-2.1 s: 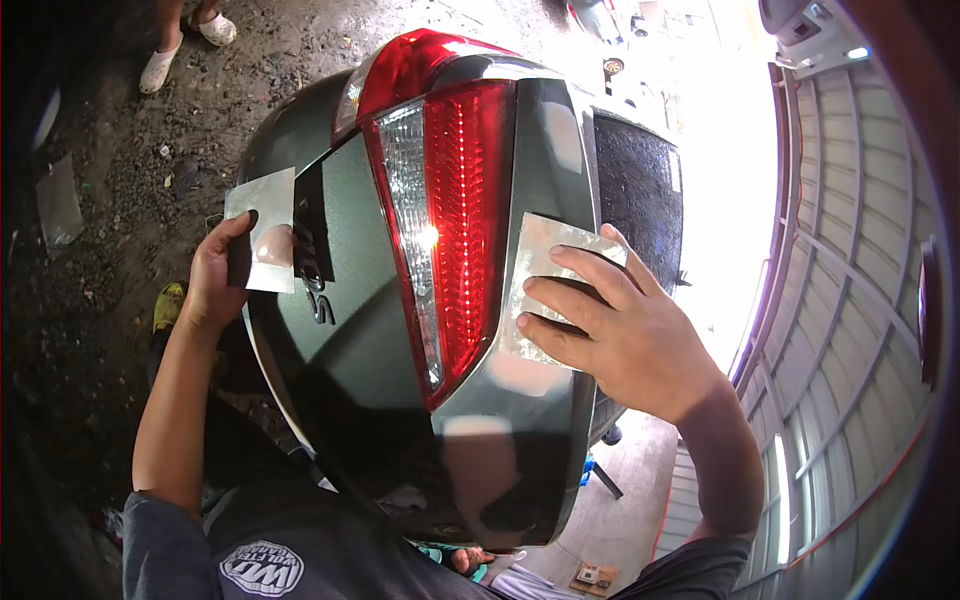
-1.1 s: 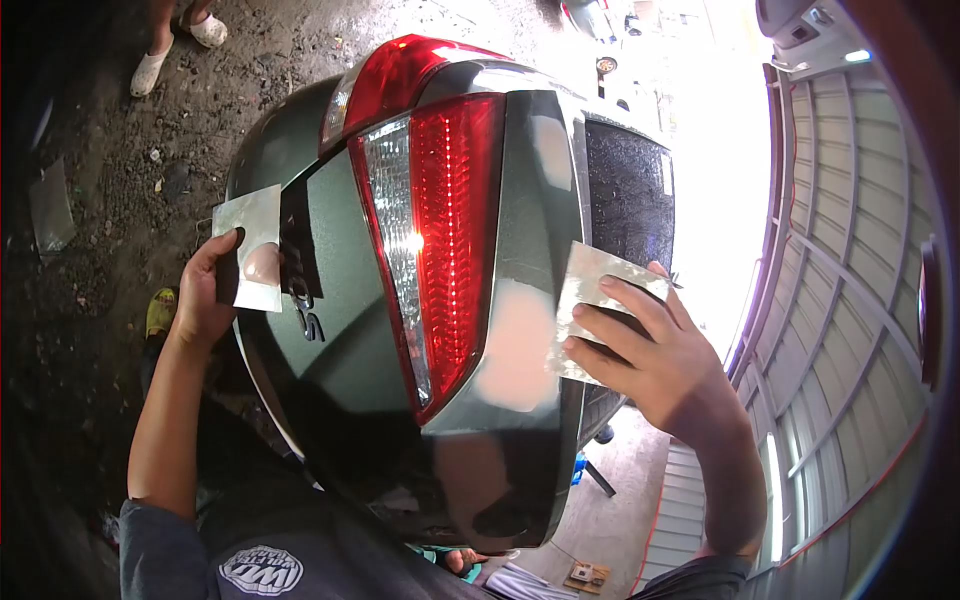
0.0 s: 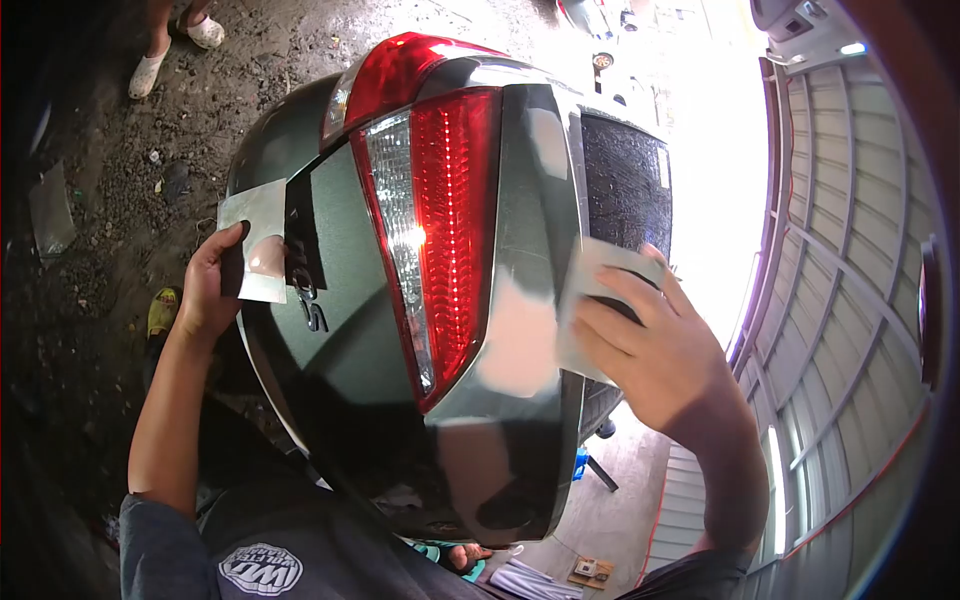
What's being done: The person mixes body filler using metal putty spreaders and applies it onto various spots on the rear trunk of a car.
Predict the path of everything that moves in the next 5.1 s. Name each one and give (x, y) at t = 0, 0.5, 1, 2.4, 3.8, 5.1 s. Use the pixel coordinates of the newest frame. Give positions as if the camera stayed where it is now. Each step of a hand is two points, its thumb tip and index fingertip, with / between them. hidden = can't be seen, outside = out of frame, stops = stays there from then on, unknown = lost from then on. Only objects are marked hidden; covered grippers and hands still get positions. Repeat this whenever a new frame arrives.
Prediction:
metal putty spreader: (254, 242) (254, 240) (253, 241) (253, 239) (288, 396) (340, 588)
metal putty spreader: (610, 310) (534, 351) (530, 351) (595, 333) hidden outside
left hand: (235, 226)/(267, 225) (236, 226)/(266, 226) (234, 222)/(266, 224) (235, 225)/(268, 225) (263, 393)/(289, 386) outside/(336, 569)
right hand: (612, 356)/(589, 324) (531, 413)/(510, 386) (519, 411)/(504, 381) (595, 383)/(571, 367) (590, 572)/(615, 556) outside

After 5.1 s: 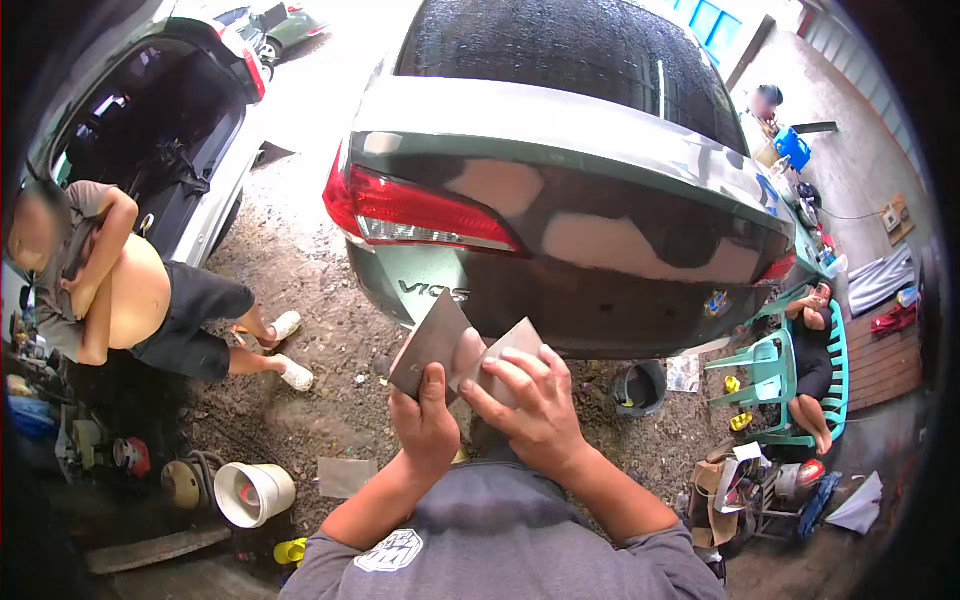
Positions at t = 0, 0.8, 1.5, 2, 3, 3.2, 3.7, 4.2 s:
metal putty spreader: (437, 346) (306, 202) (322, 157) (329, 150) stops
metal putty spreader: (513, 364) (550, 221) (383, 148) (379, 139) (381, 159) (386, 147) (395, 153) (380, 139)
left hand: (433, 370)/(432, 341) (285, 196)/(311, 193) (314, 147)/(325, 157) (324, 140)/(331, 149) (320, 136)/(326, 146) (319, 140)/(332, 149) (321, 134)/(322, 142) (322, 137)/(327, 149)
right hand: (501, 412)/(468, 392) (632, 223)/(567, 198) (347, 170)/(356, 142) (349, 155)/(358, 133) (349, 177)/(359, 151) (356, 167)/(367, 139) (362, 172)/(373, 147) (346, 156)/(358, 136)

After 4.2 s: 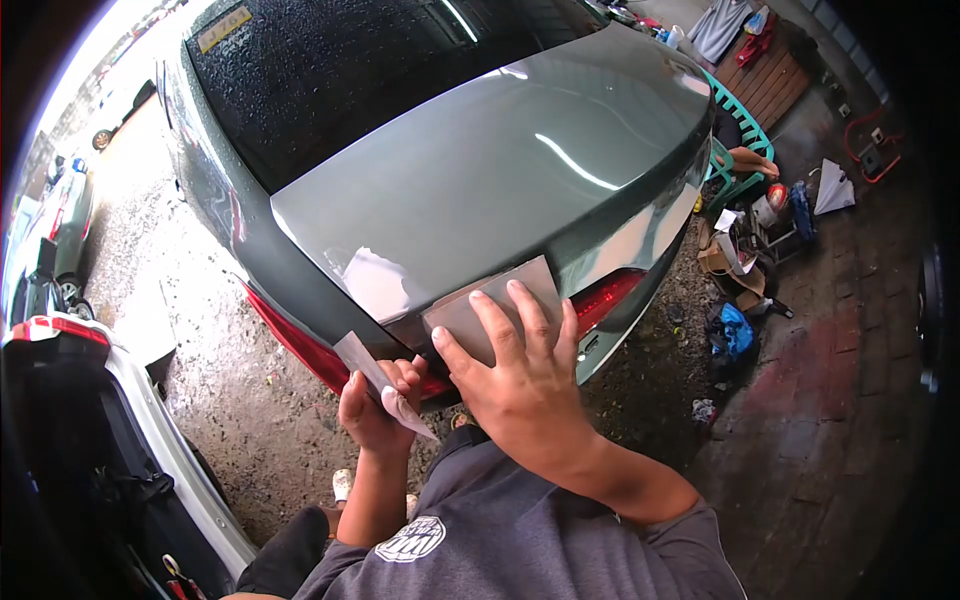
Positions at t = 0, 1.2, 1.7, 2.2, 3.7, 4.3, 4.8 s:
metal putty spreader: (381, 384) (523, 399) (780, 355) (804, 359) (755, 148) (741, 103) (733, 86)
metal putty spreader: (494, 312) (721, 374) (805, 392) (811, 367) (783, 198) (777, 148) (753, 100)
left hand: (343, 373)/(388, 384) (489, 407)/(504, 387) (782, 349)/(775, 344) (806, 358)/(800, 352) (752, 147)/(751, 149) (749, 104)/(735, 94) (740, 88)/(729, 79)
right hand: (468, 373)/(449, 335) (766, 379)/(720, 344) (790, 409)/(813, 391) (803, 382)/(810, 366) (788, 199)/(780, 190) (791, 145)/(776, 140) (763, 96)/(749, 91)

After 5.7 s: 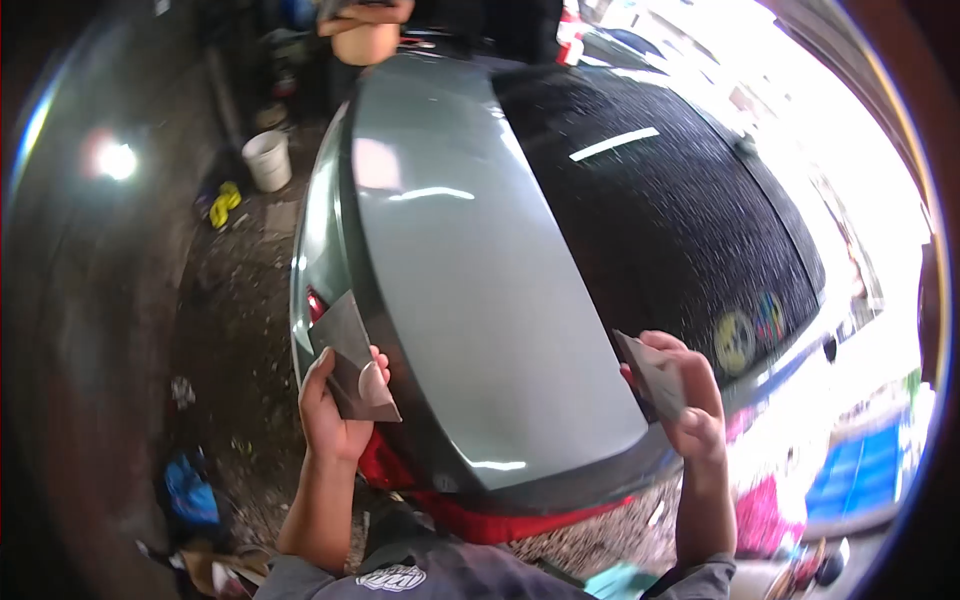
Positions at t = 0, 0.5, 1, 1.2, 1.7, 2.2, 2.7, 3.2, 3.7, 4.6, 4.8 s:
metal putty spreader: (353, 360) (353, 362) (373, 364) (359, 375) (362, 377) (131, 401) (126, 320) (281, 150) (342, 131) stops
metal putty spreader: (648, 376) (549, 147) (534, 157) (556, 175) (579, 319) (210, 392) (195, 286) (315, 182) (356, 174) (334, 173) (362, 173)
left hand: (320, 347)/(354, 343) (320, 347)/(355, 335) (375, 389)/(349, 362) (337, 370)/(346, 358) (338, 369)/(357, 362) (121, 394)/(130, 395) (114, 315)/(125, 310) (277, 138)/(296, 140) (342, 113)/(372, 125) (334, 125)/(359, 137) (335, 127)/(358, 135)
right hand: (689, 422)/(663, 349) (600, 130)/(554, 117) (560, 153)/(544, 148) (580, 174)/(564, 168) (612, 329)/(591, 311) (212, 405)/(227, 406) (196, 292)/(202, 281) (302, 194)/(320, 177) (350, 183)/(363, 170) (321, 182)/(339, 170) (357, 178)/(372, 167)

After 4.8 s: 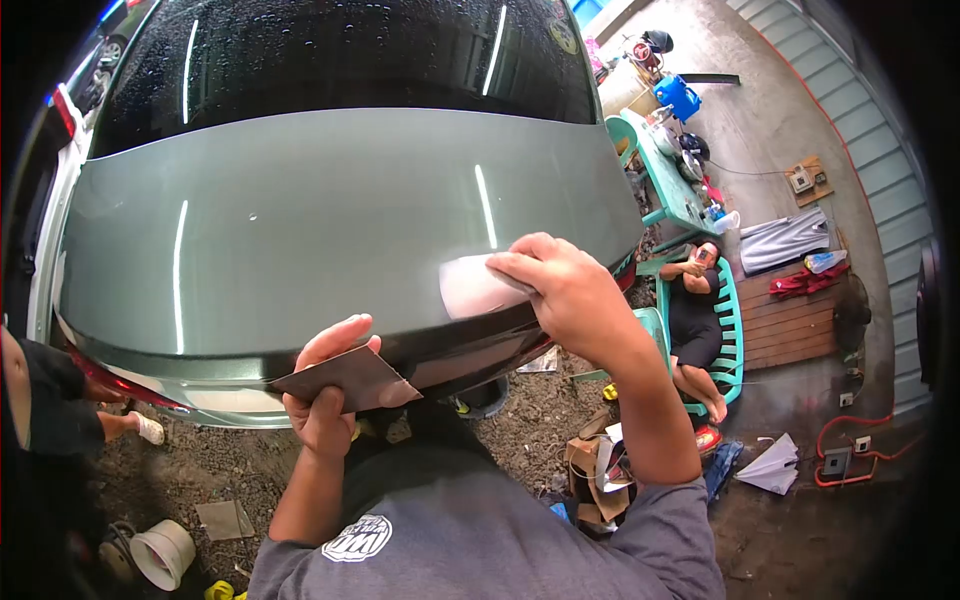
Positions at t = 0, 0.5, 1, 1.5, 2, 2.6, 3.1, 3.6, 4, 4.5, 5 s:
metal putty spreader: (346, 381) (348, 383) (349, 381) (347, 383) (346, 383) (347, 381) (507, 373) (538, 348) (464, 309) (328, 363) (328, 366)
metal putty spreader: (511, 279) (494, 309) (503, 265) (522, 323) (478, 271) (501, 340) (608, 387) (627, 411) (582, 379) (532, 258) (537, 307)
left hand: (332, 385)/(343, 328) (329, 391)/(339, 327) (330, 390)/(338, 325) (325, 395)/(342, 327) (327, 391)/(344, 343) (327, 391)/(337, 325) (486, 374)/(495, 355) (526, 356)/(518, 313) (454, 344)/(406, 291) (317, 390)/(273, 338) (313, 396)/(272, 343)
right hand: (535, 280)/(504, 262) (526, 319)/(492, 296) (542, 275)/(509, 255) (554, 341)/(518, 313) (515, 279)/(477, 260) (535, 359)/(490, 338) (597, 438)/(618, 417) (605, 434)/(613, 418) (569, 410)/(565, 388) (565, 266)/(528, 252) (562, 314)/(531, 294)

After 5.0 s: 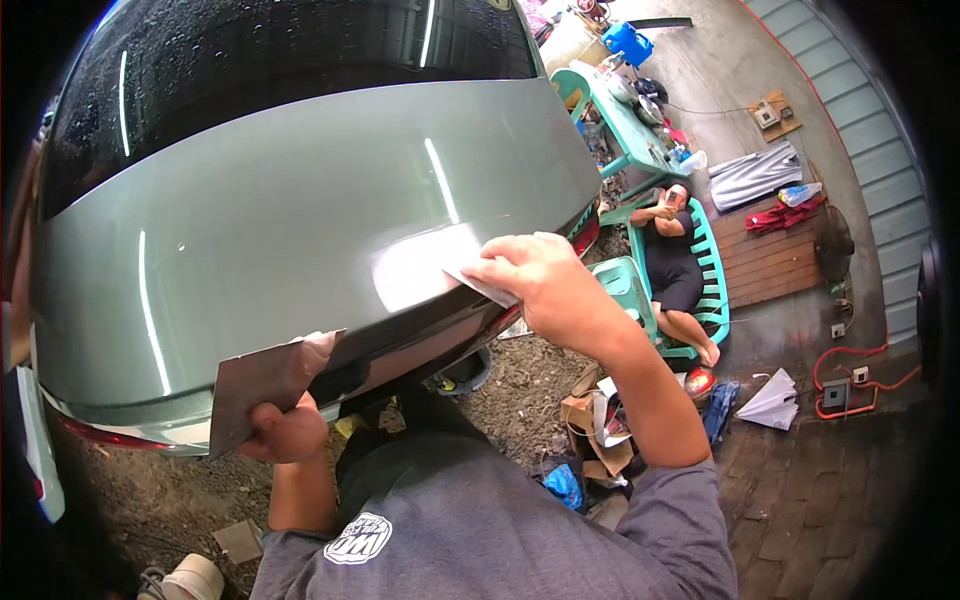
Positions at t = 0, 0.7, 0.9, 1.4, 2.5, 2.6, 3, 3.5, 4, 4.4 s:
metal putty spreader: (270, 387) (457, 389) (491, 403) (548, 448) (546, 535) (540, 538) (517, 571) outside outside (365, 544)
metal putty spreader: (483, 283) (559, 404) (538, 470) (571, 459) (599, 490) (607, 488) (616, 489) (610, 578) (571, 504) (547, 478)
left hand: (259, 422)/(213, 375) (435, 387)/(435, 356) (487, 398)/(490, 374) (554, 451)/(555, 424) (544, 542)/(535, 520) (541, 545)/(528, 526) (510, 582)/(502, 565) outside outside (357, 559)/(341, 515)
right hand: (513, 287)/(473, 270) (551, 448)/(562, 435) (515, 492)/(533, 491) (575, 470)/(570, 457) (605, 496)/(602, 475) (620, 490)/(608, 470) (662, 476)/(630, 465) (586, 594)/outside (603, 495)/(573, 482) (574, 483)/(552, 451)

